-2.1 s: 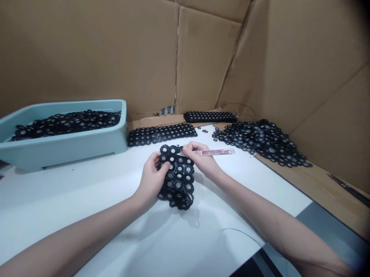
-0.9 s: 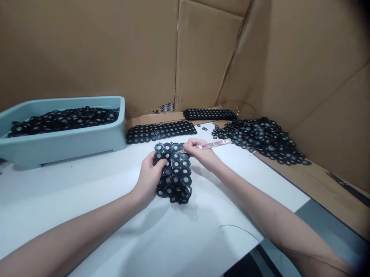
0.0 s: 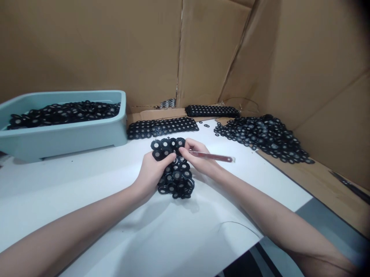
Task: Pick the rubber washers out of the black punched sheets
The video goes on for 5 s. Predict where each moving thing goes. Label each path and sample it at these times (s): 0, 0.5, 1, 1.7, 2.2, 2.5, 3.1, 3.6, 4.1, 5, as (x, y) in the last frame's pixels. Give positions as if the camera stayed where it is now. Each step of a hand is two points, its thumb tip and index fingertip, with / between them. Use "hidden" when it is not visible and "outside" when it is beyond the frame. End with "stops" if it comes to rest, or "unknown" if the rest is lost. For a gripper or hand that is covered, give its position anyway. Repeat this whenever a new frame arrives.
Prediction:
black punched rubber sheet: (175, 167) (176, 166) (177, 166) (177, 168) (172, 164) (171, 164) (169, 164) (169, 163) (168, 163) (172, 165)
reddish metal tweezers: (210, 156) (208, 150) (207, 153) (247, 119) (247, 123) (232, 124) (202, 150) (203, 147) (195, 155) (190, 162)
left hand: (175, 155)/(174, 152) (178, 158)/(179, 154) (177, 157)/(176, 152) (180, 158)/(179, 155) (173, 153)/(171, 152) (172, 151)/(168, 153) (172, 149)/(170, 149) (171, 148)/(169, 149) (168, 149)/(166, 151) (173, 148)/(172, 144)
right hand: (183, 149)/(191, 155) (184, 144)/(192, 152) (196, 144)/(187, 140) (242, 117)/(239, 120) (249, 125)/(249, 123) (219, 119)/(207, 128) (182, 147)/(184, 146) (184, 144)/(185, 144) (178, 147)/(178, 147) (176, 155)/(172, 151)

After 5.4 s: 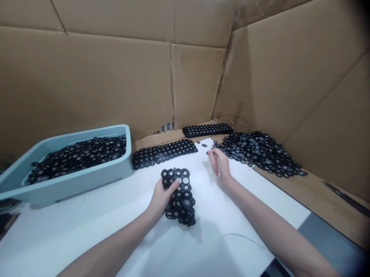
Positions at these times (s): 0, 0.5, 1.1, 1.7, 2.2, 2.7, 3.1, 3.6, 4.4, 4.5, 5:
black punched rubber sheet: (179, 196) (182, 214) (183, 216) (183, 221) (179, 222) (178, 222) (177, 223) (175, 221) stops
reddish metal tweezers: (217, 164) (221, 160) (197, 193) (197, 199) (201, 192) (199, 194) (200, 199) (194, 216) (198, 197) (198, 197) (193, 201)
left hand: (177, 181)/(177, 180) (171, 181)/(174, 181) (173, 189)/(171, 185) (166, 205)/(170, 197) (161, 199)/(165, 205) (168, 202)/(162, 203) (166, 202)/(166, 201) (165, 205)/(165, 204) (164, 200)/(167, 203) (166, 201)/(167, 203) (168, 204)/(168, 208)
right hand: (209, 155)/(206, 159) (220, 154)/(220, 153) (181, 193)/(185, 190) (179, 191)/(180, 189) (187, 183)/(180, 197) (185, 183)/(182, 199) (180, 190)/(175, 198) (173, 199)/(176, 206) (176, 192)/(181, 201) (176, 193)/(181, 202) (173, 194)/(178, 203)

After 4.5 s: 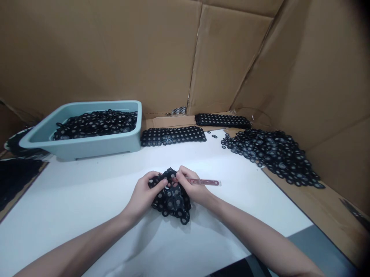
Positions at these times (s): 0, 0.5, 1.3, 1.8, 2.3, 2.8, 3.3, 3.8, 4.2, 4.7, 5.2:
black punched rubber sheet: (171, 197) (170, 196) (169, 196) (168, 198) (173, 195) (167, 192) (124, 222) (129, 210) (123, 210) stops
reddish metal tweezers: (197, 182) (191, 184) (195, 176) (193, 185) (205, 173) (200, 166) stops
left hand: (166, 179)/(167, 180) (168, 182)/(167, 185) (161, 176)/(164, 176) (164, 179)/(163, 180) (163, 182)/(162, 182) (149, 175)/(153, 174) (73, 190)/(83, 201) (96, 198)/(100, 203) (83, 189)/(86, 198) (80, 199)/(84, 206) (73, 191)/(81, 202)
right hand: (177, 173)/(180, 182) (173, 174)/(177, 182) (179, 167)/(176, 177) (174, 175)/(170, 179) (185, 164)/(184, 170) (198, 158)/(192, 152) (96, 223)/(103, 226) (95, 207)/(102, 211) (95, 202)/(100, 211) (96, 200)/(102, 208) (102, 195)/(110, 204)

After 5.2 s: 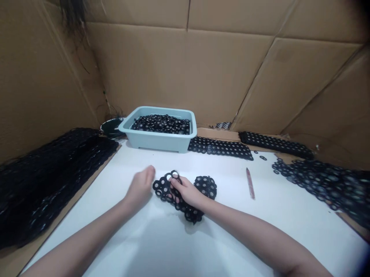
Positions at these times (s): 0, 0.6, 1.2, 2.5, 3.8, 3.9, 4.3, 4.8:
small bunch of black rubber washers: hidden hidden (155, 175) hidden (163, 183) stops
left hand: (151, 168)/(151, 179) (169, 185)/(166, 191) (155, 175)/(152, 185) (166, 184)/(168, 191) (170, 186)/(164, 192) (171, 187)/(165, 192) (172, 186)/(168, 192) (169, 183)/(170, 190)
right hand: (170, 178)/(173, 189) (169, 187)/(169, 190) (171, 182)/(169, 183) (172, 181)/(175, 189) (174, 183)/(172, 191) (174, 182)/(173, 191) (173, 184)/(171, 187) (174, 181)/(172, 190)

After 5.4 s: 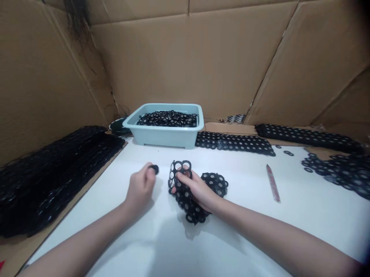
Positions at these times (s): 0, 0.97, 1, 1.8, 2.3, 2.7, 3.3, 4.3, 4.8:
left hand: (147, 167)/(148, 177) (168, 186)/(168, 189) (169, 188)/(169, 190) (170, 191)/(168, 197) (166, 184)/(168, 199) (169, 186)/(168, 195) (171, 180)/(172, 196) (148, 110)/(149, 109) (174, 177)/(184, 179)
right hand: (178, 172)/(178, 177) (177, 178)/(181, 179) (177, 178)/(181, 179) (176, 177)/(180, 181) (174, 180)/(179, 182) (173, 182)/(178, 182) (174, 181)/(179, 181) (176, 186)/(181, 184) (203, 161)/(204, 162)

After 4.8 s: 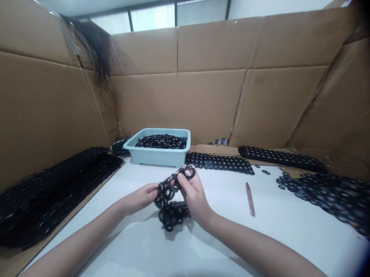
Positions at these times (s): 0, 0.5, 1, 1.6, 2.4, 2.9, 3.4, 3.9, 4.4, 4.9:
black punched rubber sheet: (172, 200) (134, 199) (150, 206) (148, 202) (151, 207) (150, 205) (152, 201) (148, 205) (149, 210) (148, 211)
left hand: (159, 187)/(170, 191) (146, 186)/(142, 189) (159, 190)/(153, 187) (170, 198)/(164, 203) (168, 199)/(164, 204) (153, 179)/(149, 188) (149, 174)/(145, 178) (167, 196)/(162, 200) (156, 182)/(152, 191) (163, 193)/(160, 200)
right hand: (178, 173)/(181, 175) (170, 179)/(170, 184) (161, 210)/(164, 213) (167, 189)/(161, 201) (168, 188)/(167, 204) (166, 195)/(168, 198) (168, 197)/(168, 195) (165, 198)/(168, 200) (164, 208)/(162, 205) (163, 206)/(161, 209)

